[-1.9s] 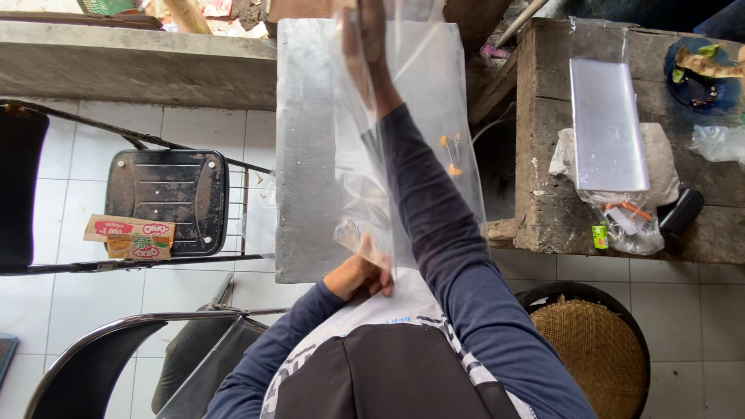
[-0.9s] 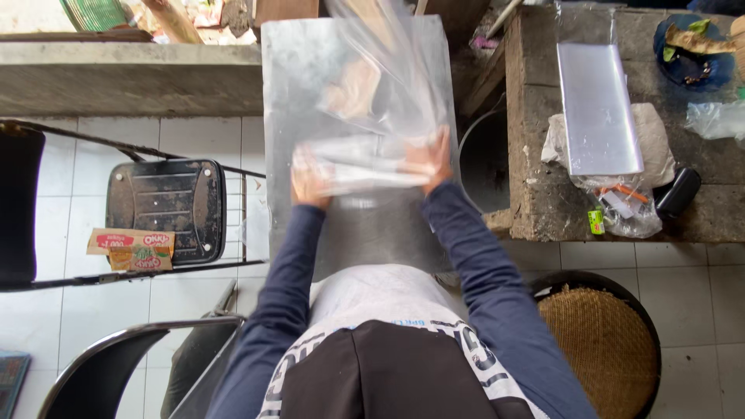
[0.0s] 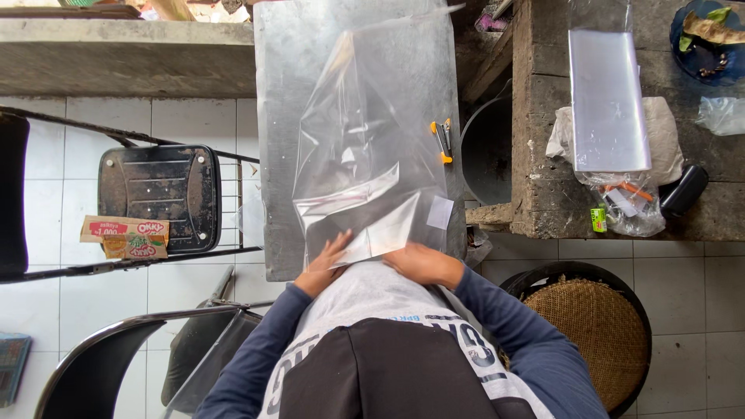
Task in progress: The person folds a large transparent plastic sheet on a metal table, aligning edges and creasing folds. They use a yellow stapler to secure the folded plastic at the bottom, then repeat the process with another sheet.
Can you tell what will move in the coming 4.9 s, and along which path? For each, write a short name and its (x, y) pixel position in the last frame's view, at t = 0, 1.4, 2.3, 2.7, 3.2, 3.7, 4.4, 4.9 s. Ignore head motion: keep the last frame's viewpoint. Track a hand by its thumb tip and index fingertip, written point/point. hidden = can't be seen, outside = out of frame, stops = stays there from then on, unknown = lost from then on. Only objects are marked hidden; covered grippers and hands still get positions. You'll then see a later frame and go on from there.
large transparent plastic bag: (370, 145) (356, 126) (350, 113) (353, 112) (359, 131) (361, 127) (361, 137) (365, 149)
left hand: (347, 260)/(349, 239) (298, 92)/(272, 75) (249, 57)/(246, 43) (227, 62)/(217, 53) unknown
right hand: (388, 256)/(375, 243) (403, 95)/(426, 67) (419, 47)/(416, 34) (444, 45)/(457, 49) (417, 90)/(424, 89) (434, 79)/(440, 75) (435, 115)/(435, 51) (382, 63)/(370, 1)

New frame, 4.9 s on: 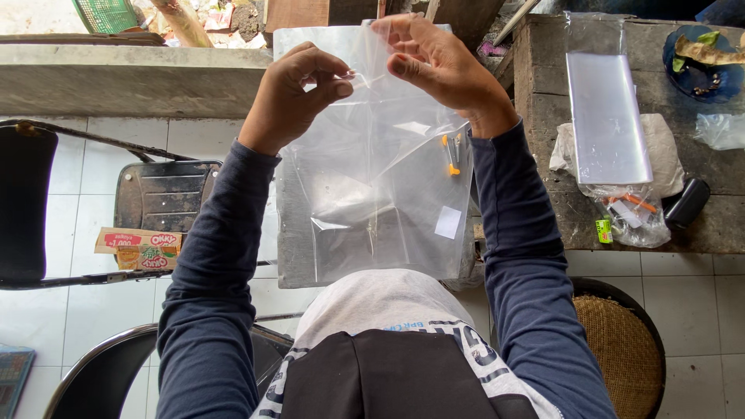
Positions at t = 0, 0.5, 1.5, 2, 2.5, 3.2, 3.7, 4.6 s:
large transparent plastic bag: (372, 157) (379, 159) (387, 159) (385, 160) (383, 153) (367, 148) (367, 133) (360, 123)
left hand: (350, 87)/(345, 75) (361, 75)/(342, 73) (356, 72)/(350, 37) (327, 34)/(317, 25) (336, 52)/(327, 31) (273, 25)/(281, 18) (289, 116)/(277, 97) (256, 65)/(257, 60)
right hand: (388, 78)/(377, 26) (397, 22)/(390, 19) (390, 92)/(390, 75) (379, 75)/(400, 70) (391, 61)/(404, 56) (432, 86)/(432, 72) (430, 74)/(425, 76) (455, 34)/(453, 38)

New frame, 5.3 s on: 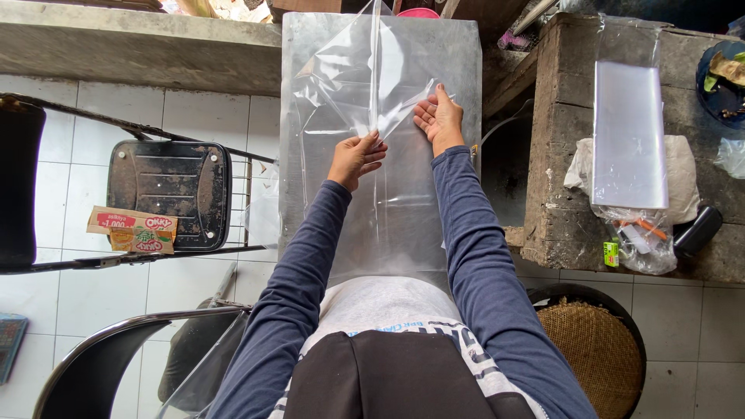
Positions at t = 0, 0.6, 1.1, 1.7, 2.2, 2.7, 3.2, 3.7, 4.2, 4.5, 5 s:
left hand: (374, 131)/(379, 144) (366, 148)/(366, 147) (290, 76)/(301, 92) (300, 81)/(292, 73) (296, 87)/(289, 83) (293, 77)/(285, 67) (295, 77)/(285, 64) (303, 83)/(296, 69) (306, 85)/(303, 76) (387, 116)/(384, 84) (392, 70)/(375, 35)
right hand: (441, 85)/(430, 98) (440, 86)/(437, 92) (428, 102)/(429, 101) (437, 88)/(437, 91) (451, 87)/(463, 79) (438, 81)/(445, 80) (445, 77)/(442, 75) (385, 114)/(375, 109) (386, 139)/(382, 131) (371, 155)/(383, 136) (372, 153)/(371, 132)

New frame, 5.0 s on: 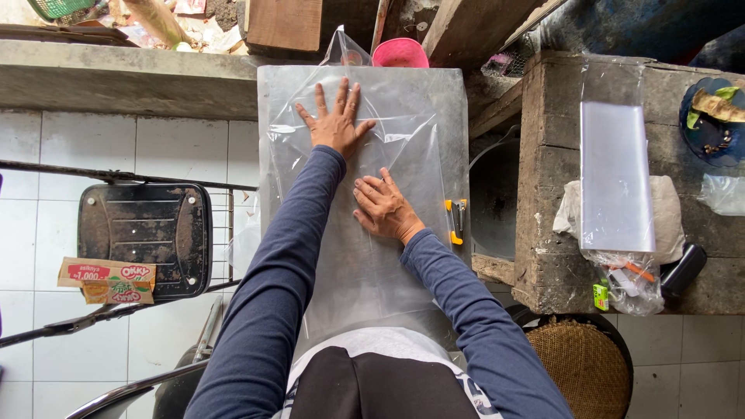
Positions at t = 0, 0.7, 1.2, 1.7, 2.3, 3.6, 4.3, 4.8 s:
large transparent plastic bag: (359, 192) (363, 190) (358, 198) (363, 192) (359, 187) (357, 212) (367, 203) (367, 203)
left hand: (375, 121)/(356, 84) (356, 69)/(335, 45) (366, 160)/(352, 128) (309, 142)/(274, 124) (276, 124)/(269, 125) (369, 301)/(383, 292) outside outside
right hand: (357, 212)/(355, 190) (357, 209)/(356, 189) (363, 140)/(372, 106) (372, 135)/(407, 96) (378, 131)/(410, 97) (394, 183)/(402, 165) (400, 266)/(402, 255) (399, 275)/(402, 262)

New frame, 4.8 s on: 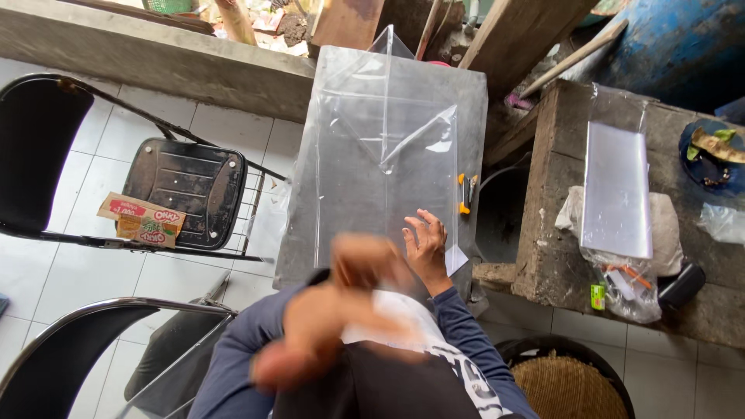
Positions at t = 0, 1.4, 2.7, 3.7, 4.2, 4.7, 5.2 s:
large transparent plastic bag: (387, 163) (321, 168) (381, 125) (369, 143) (369, 148) (375, 143) (379, 138)
left hand: (282, 333)/(372, 303) (344, 242)/(345, 234) (325, 232)/(328, 227) (318, 204)/(301, 192) (300, 186)/(293, 188) (300, 186)/(298, 187) (311, 189)/(303, 189)
right hand: (405, 229)/(409, 217) (382, 219)/(367, 207) (400, 204)/(399, 180) (406, 198)/(417, 179) (423, 215)/(430, 215) (437, 202)/(440, 203) (441, 196)/(449, 198)

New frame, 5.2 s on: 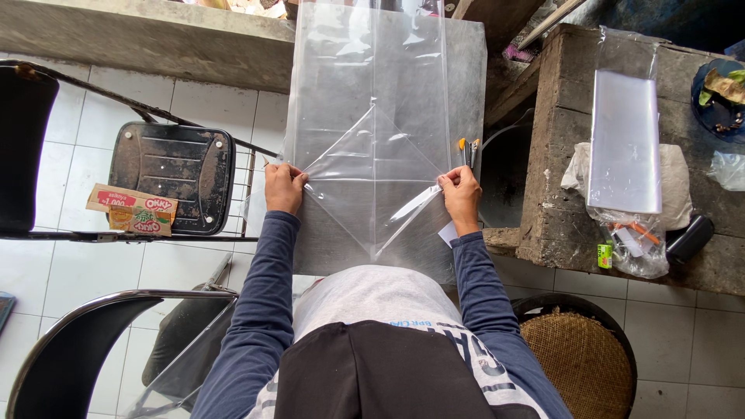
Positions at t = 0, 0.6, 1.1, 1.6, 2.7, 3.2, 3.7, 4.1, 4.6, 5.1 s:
left hand: (305, 174)/(297, 175) (377, 180)/(376, 156) (384, 163)/(373, 137) (378, 163)/(372, 133) (385, 255)/(384, 195) (362, 252)/(375, 222) (366, 232)/(369, 215) (354, 190)/(341, 192) (349, 204)/(338, 196) (350, 208)/(359, 195)
right hand: (441, 175)/(449, 176) (373, 203)/(380, 170) (366, 215)/(371, 175) (372, 247)/(360, 212) (435, 185)/(445, 171) (392, 253)/(385, 211) (393, 211)/(391, 206) (396, 195)/(402, 200) (393, 194)/(404, 199) (396, 202)/(377, 185)

